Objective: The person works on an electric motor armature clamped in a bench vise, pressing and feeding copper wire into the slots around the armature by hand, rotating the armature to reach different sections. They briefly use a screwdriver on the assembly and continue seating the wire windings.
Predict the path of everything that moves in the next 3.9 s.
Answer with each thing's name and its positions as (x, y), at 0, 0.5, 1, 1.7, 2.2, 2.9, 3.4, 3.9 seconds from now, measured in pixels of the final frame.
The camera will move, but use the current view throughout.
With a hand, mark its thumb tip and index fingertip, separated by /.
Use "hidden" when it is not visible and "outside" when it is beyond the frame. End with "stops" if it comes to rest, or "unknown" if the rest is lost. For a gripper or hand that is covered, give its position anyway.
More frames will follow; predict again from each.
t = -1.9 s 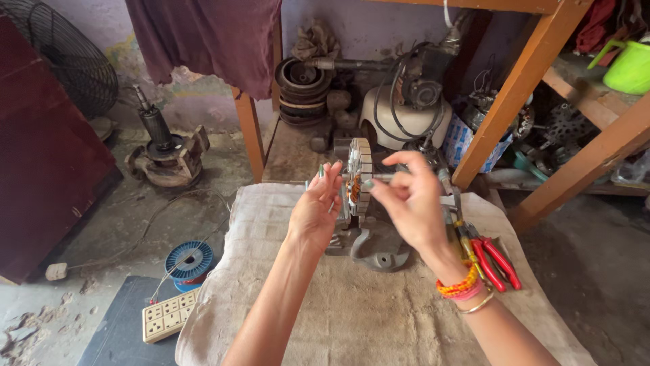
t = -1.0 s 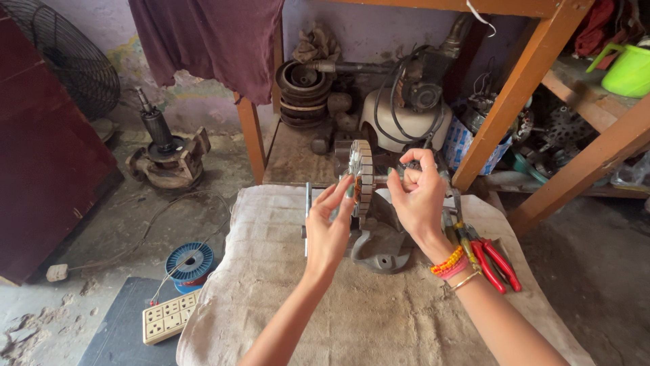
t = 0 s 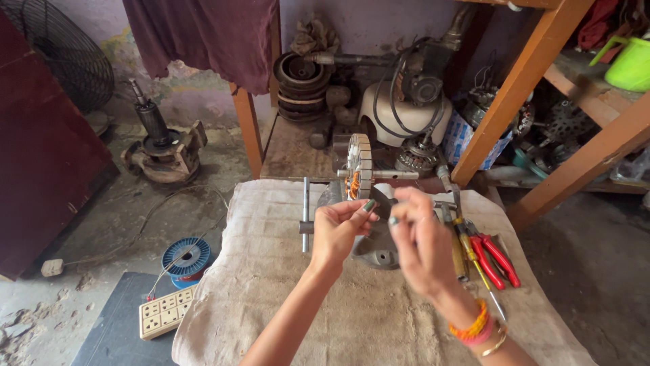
thin copper wire: (383, 211) (346, 196) (335, 180) (363, 174) (374, 176) (386, 213) (352, 202) (341, 190)
left hand: (367, 208)/(373, 200) (342, 204)/(346, 199) (315, 188)/(318, 181) (340, 178)/(347, 169) (347, 193)/(346, 174) (366, 210)/(371, 201) (349, 205)/(356, 198) (334, 195)/(337, 186)
right hand: (395, 219)/(399, 194) (400, 198)/(394, 166) (393, 193)/(392, 163) (382, 165)/(394, 152) (403, 171)/(406, 160) (405, 222)/(408, 199) (397, 200)/(382, 165) (394, 189)/(388, 158)

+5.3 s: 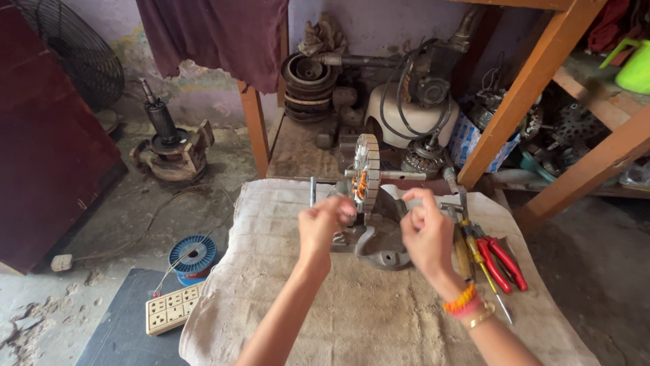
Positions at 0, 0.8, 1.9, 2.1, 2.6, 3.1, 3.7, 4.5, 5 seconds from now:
thin copper wire: (374, 206) (362, 204) (350, 184) (353, 185) (378, 174) (384, 180) (381, 214) (377, 176) (376, 178)
left hand: (340, 199)/(352, 202) (357, 207)/(364, 205) (341, 178)/(353, 169) (343, 180)/(352, 170) (343, 183)/(352, 170) (339, 190)/(345, 178) (374, 212)/(359, 171) (367, 213)/(358, 168) (363, 211)/(353, 160)
right hand: (408, 214)/(407, 198) (398, 201)/(384, 179) (348, 204)/(363, 157) (355, 195)/(364, 155) (406, 168)/(419, 137) (425, 175)/(435, 149) (394, 237)/(391, 201) (378, 171)/(372, 168) (381, 164)/(376, 172)

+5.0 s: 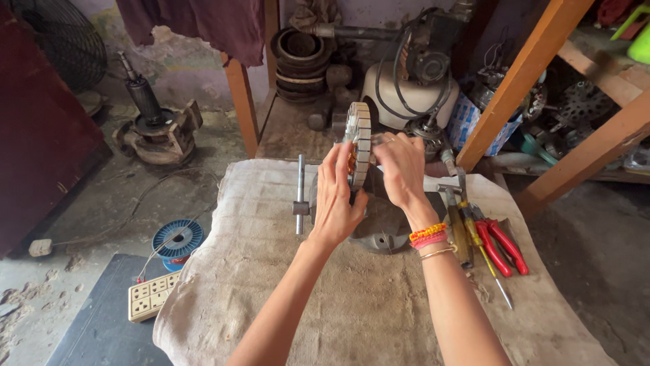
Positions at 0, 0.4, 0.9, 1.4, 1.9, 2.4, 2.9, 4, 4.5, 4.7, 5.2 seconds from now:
right hand: (376, 144)/(371, 153) (384, 137)/(367, 145) (373, 146)/(366, 146) (377, 147)/(370, 147) (377, 144)/(371, 143) (379, 148)/(372, 142) (377, 151)/(373, 140) (373, 147)/(368, 142) (373, 145)/(368, 146) (381, 139)/(370, 144) (392, 147)/(382, 129)

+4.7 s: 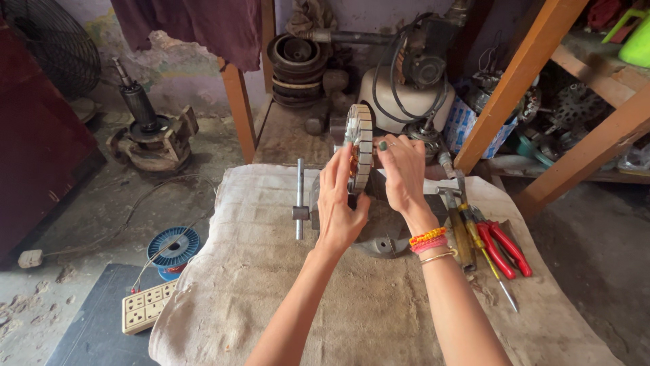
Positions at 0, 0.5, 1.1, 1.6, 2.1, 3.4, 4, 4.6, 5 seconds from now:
thin copper wire: (374, 160) (378, 161) (386, 203) (366, 182) (334, 157) (325, 139) (341, 151) (399, 226) (408, 195)
left hand: (359, 197)/(347, 142) (362, 196)/(350, 141) (373, 221)/(389, 191) (352, 190)/(363, 180) (324, 155)/(317, 163) (304, 131)/(288, 140) (328, 149)/(322, 133) (380, 214)/(369, 210) (375, 180)/(373, 184)
right hand: (380, 142)/(368, 148) (390, 150)/(380, 133) (393, 224)/(399, 187) (411, 189)/(391, 148) (403, 172)/(389, 133) (429, 128)/(436, 123) (464, 250)/(455, 235) (428, 304)/(402, 270) (490, 225)/(481, 194)

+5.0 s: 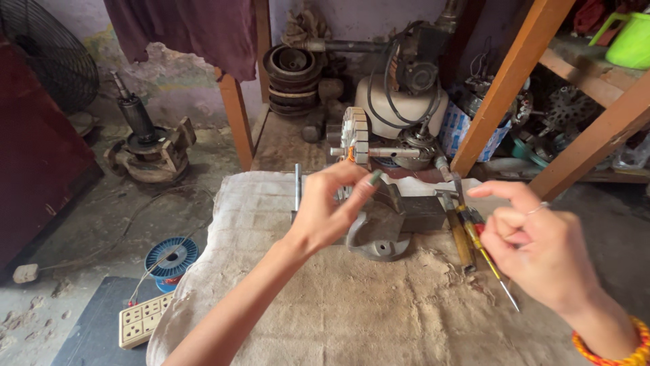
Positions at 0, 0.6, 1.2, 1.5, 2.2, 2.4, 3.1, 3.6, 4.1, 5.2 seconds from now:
thin copper wire: (406, 198) (409, 210) (403, 193) (405, 195) (369, 205) (345, 179) (310, 157) (321, 142) (342, 159) (402, 195)
left hand: (373, 184)/(371, 188) (372, 206)/(362, 214) (361, 180)/(361, 176) (367, 180)/(366, 179) (360, 215)/(351, 223) (336, 184)/(332, 200) (280, 150)/(275, 171) (301, 144)/(280, 162) (327, 168)/(324, 144) (372, 190)/(363, 179)
right hand: (489, 225)/(478, 194) (481, 239)/(469, 207) (476, 223)/(464, 197) (477, 230)/(463, 203) (396, 196)/(367, 153) (414, 174)/(396, 130) (346, 200)/(347, 155) (389, 132)/(403, 118) (443, 191)/(443, 173) (478, 233)/(478, 212)

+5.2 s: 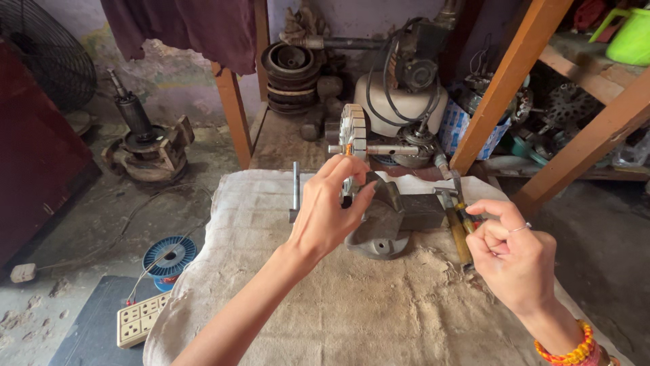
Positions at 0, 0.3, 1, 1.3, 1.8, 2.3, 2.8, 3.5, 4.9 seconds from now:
thin copper wire: (401, 193) (398, 192) (376, 190) (400, 229) (374, 169) (378, 159) (361, 152) (372, 152) (371, 144)
left hand: (370, 188)/(362, 177) (357, 188)/(357, 181) (382, 248)/(383, 244) (393, 308)/(411, 288) (359, 196)/(362, 159) (362, 169)/(365, 159) (343, 164)/(342, 159) (341, 151)/(342, 148) (339, 153)/(339, 151)
right hand: (477, 231)/(477, 209) (478, 234)/(478, 216) (411, 144)/(421, 115) (384, 171)/(386, 143) (385, 175)/(389, 132) (393, 162)/(405, 119) (377, 144)/(379, 101) (397, 154)/(401, 115) (389, 140)/(394, 97)

